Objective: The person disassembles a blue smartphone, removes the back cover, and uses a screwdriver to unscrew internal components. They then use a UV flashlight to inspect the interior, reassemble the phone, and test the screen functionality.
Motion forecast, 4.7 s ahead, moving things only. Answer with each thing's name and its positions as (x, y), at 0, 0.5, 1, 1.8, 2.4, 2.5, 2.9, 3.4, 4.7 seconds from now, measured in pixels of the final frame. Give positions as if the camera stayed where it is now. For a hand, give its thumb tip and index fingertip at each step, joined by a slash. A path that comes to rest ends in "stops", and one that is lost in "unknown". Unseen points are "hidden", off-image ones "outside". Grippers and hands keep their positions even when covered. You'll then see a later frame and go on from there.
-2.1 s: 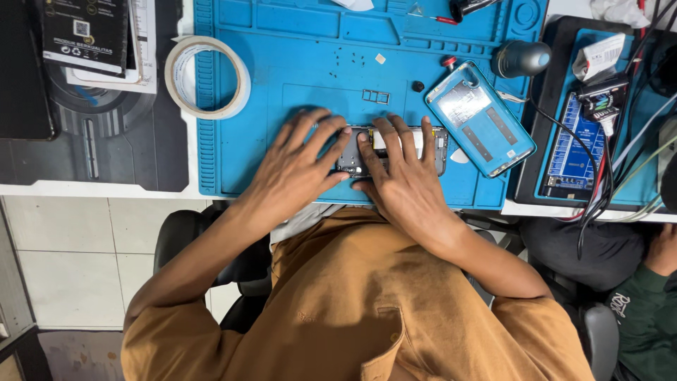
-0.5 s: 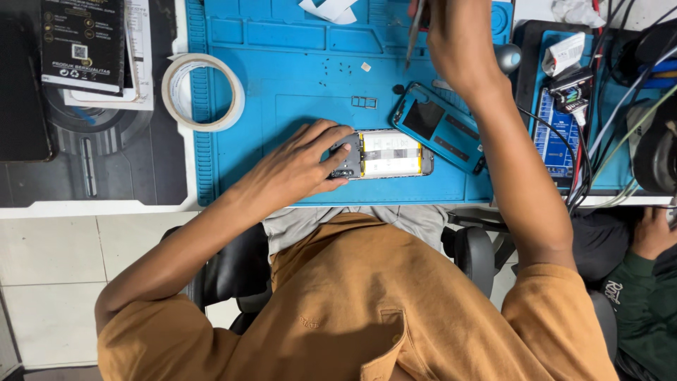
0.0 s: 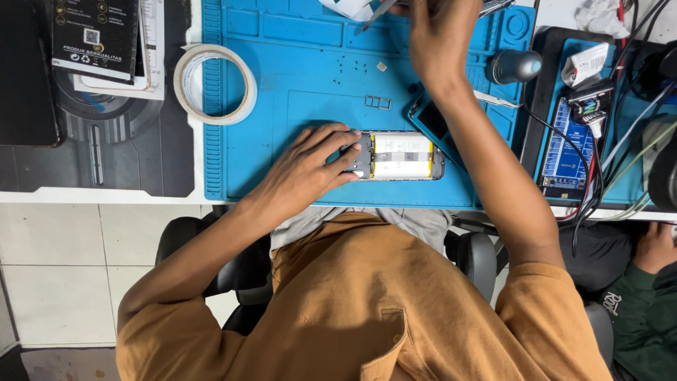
silver precision screwdriver with red cap: (413, 25) (395, 15) (412, 95) (412, 97) (412, 97) (411, 97) (411, 99) stops
left hand: (353, 183)/(355, 152) (355, 181)/(356, 151) (355, 177)/(356, 149) (356, 178)/(358, 148) (356, 178)/(358, 149) (356, 178)/(358, 148) (356, 178)/(354, 142) (353, 181)/(344, 139) (340, 150)/(364, 136)

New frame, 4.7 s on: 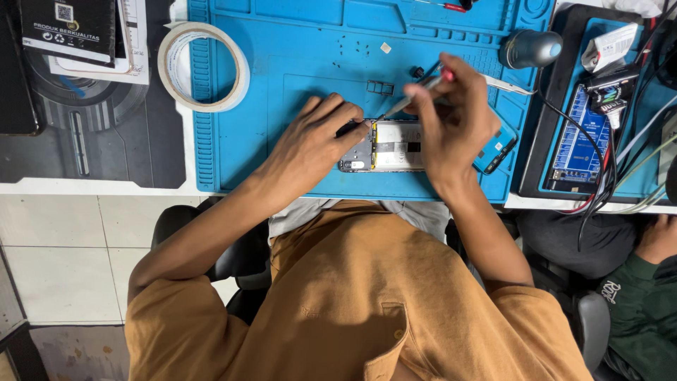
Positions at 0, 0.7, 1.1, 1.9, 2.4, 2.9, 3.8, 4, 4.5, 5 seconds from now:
silver precision screwdriver with red cap: (415, 95) (391, 109) (398, 108) (381, 114) (384, 121) (382, 119) (425, 109) (425, 115) (420, 118) (398, 121)
left hand: (339, 141)/(364, 127) (359, 138)/(354, 117) (359, 138)/(356, 119) (359, 145)/(362, 135) (361, 143)/(364, 125) (328, 72)/(334, 63) (365, 126)/(361, 119) (371, 134)/(363, 127) (375, 137)/(366, 130) (373, 148)/(363, 141)
right hand: (407, 83)/(441, 56) (388, 114)/(392, 91) (397, 99)/(421, 71) (369, 124)/(374, 103) (374, 133)/(379, 116) (377, 127)/(383, 109) (437, 110)/(465, 81) (436, 112)/(461, 85) (425, 115)/(446, 90) (390, 125)/(402, 91)

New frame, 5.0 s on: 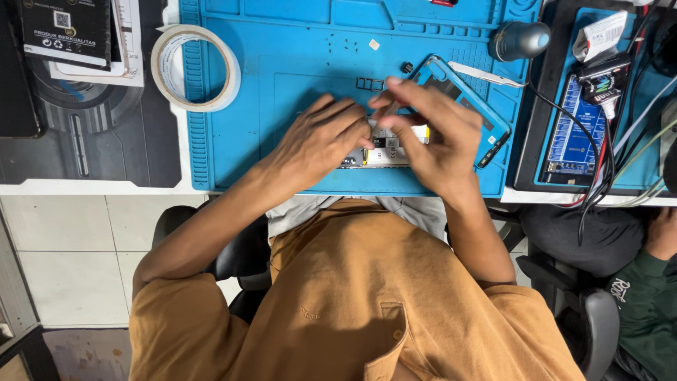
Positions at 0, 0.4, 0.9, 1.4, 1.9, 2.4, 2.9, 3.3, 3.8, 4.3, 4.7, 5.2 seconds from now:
silver precision screwdriver with red cap: (387, 114) (378, 146) (376, 162) (377, 169) (396, 152) (441, 149) (438, 148) (396, 137) (381, 138) (380, 155) (383, 143) (373, 150)
left hand: (368, 144)/(357, 138) (356, 163)/(352, 139) (355, 162)/(347, 136) (330, 74)/(327, 59) (334, 71)/(331, 69) (375, 140)/(365, 116) (376, 141)/(371, 118) (367, 142)/(365, 130) (331, 76)/(327, 73) (320, 43)/(319, 45) (334, 58)/(333, 53) (332, 80)/(334, 75)
right hand: (381, 119)/(390, 84) (374, 151)/(379, 124) (357, 185)/(366, 156) (369, 180)/(377, 169) (413, 149)/(414, 139) (474, 159)/(502, 144) (466, 150)/(493, 134) (398, 136)/(410, 120) (384, 136)/(384, 126) (362, 170)/(376, 139) (376, 146)/(385, 136) (367, 150)/(373, 142)

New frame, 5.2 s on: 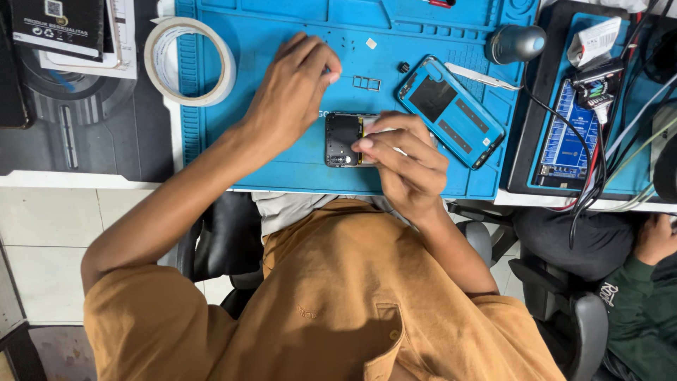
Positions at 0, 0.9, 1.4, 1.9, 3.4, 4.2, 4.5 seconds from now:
silver precision screwdriver with red cap: (366, 149) (405, 133) (373, 125) (372, 134) (367, 122) (386, 122) (365, 131)
left hand: (325, 79)/(327, 75) (360, 142)/(356, 119) (316, 76)/(310, 67) (317, 52)/(315, 42) (338, 129)/(323, 118) (340, 136)/(330, 131) (315, 106)/(312, 91)
right hand: (359, 149)/(365, 141) (405, 133)/(436, 110) (370, 122)/(382, 106) (377, 130)/(383, 122) (377, 115)/(380, 105) (386, 120)/(406, 92) (364, 127)/(372, 106)

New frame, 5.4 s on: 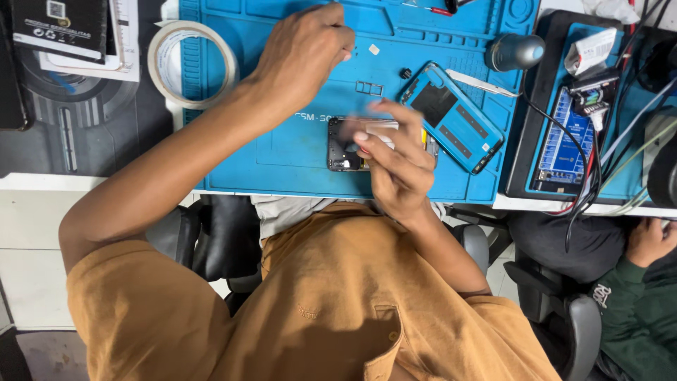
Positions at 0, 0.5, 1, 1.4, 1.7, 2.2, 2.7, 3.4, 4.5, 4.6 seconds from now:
silver precision screwdriver with red cap: (360, 149) (364, 147) (392, 130) (380, 127) (386, 126) (380, 128) (375, 132) (363, 133) (341, 156) (335, 158)
left hand: (344, 55)/(340, 52) (325, 64)/(324, 57) (343, 133)/(341, 129) (339, 136)/(337, 132) (335, 139)/(334, 136) (337, 138)/(334, 136) (341, 144)/(334, 140) (341, 154)/(337, 141) (315, 70)/(312, 66) (307, 52)/(302, 44)
right hand: (355, 150)/(355, 141) (376, 140)/(370, 129) (407, 133)/(427, 114) (394, 127)/(412, 100) (403, 125)/(423, 96) (394, 127)/(417, 105) (389, 126)/(403, 109) (363, 123)/(374, 99) (336, 156)/(336, 142) (323, 156)/(327, 147)

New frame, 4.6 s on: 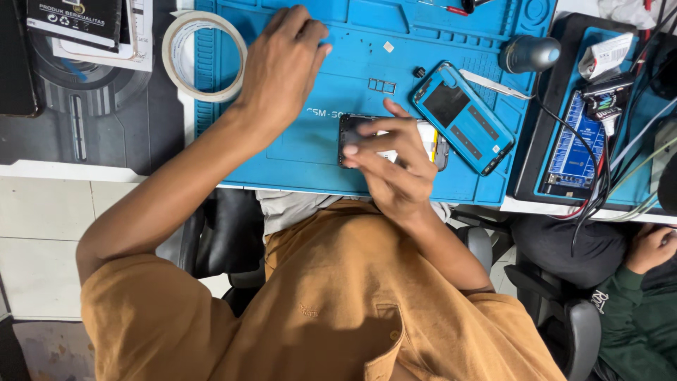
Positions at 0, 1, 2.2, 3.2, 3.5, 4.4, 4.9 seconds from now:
silver precision screwdriver with red cap: (351, 158) (360, 152) (380, 139) (428, 130) (425, 129) (373, 117) (359, 128)
left hand: (325, 48)/(320, 39) (312, 32)/(310, 25) (322, 37)/(319, 30) (373, 128)/(368, 124) (370, 128)/(367, 124) (336, 87)/(336, 83) (344, 44)/(339, 37)
right hand: (338, 154)/(344, 146) (355, 144)/(359, 137) (385, 133)/(394, 124) (447, 138)/(486, 119) (440, 136)/(479, 114) (372, 110)/(384, 94) (352, 128)/(362, 111)

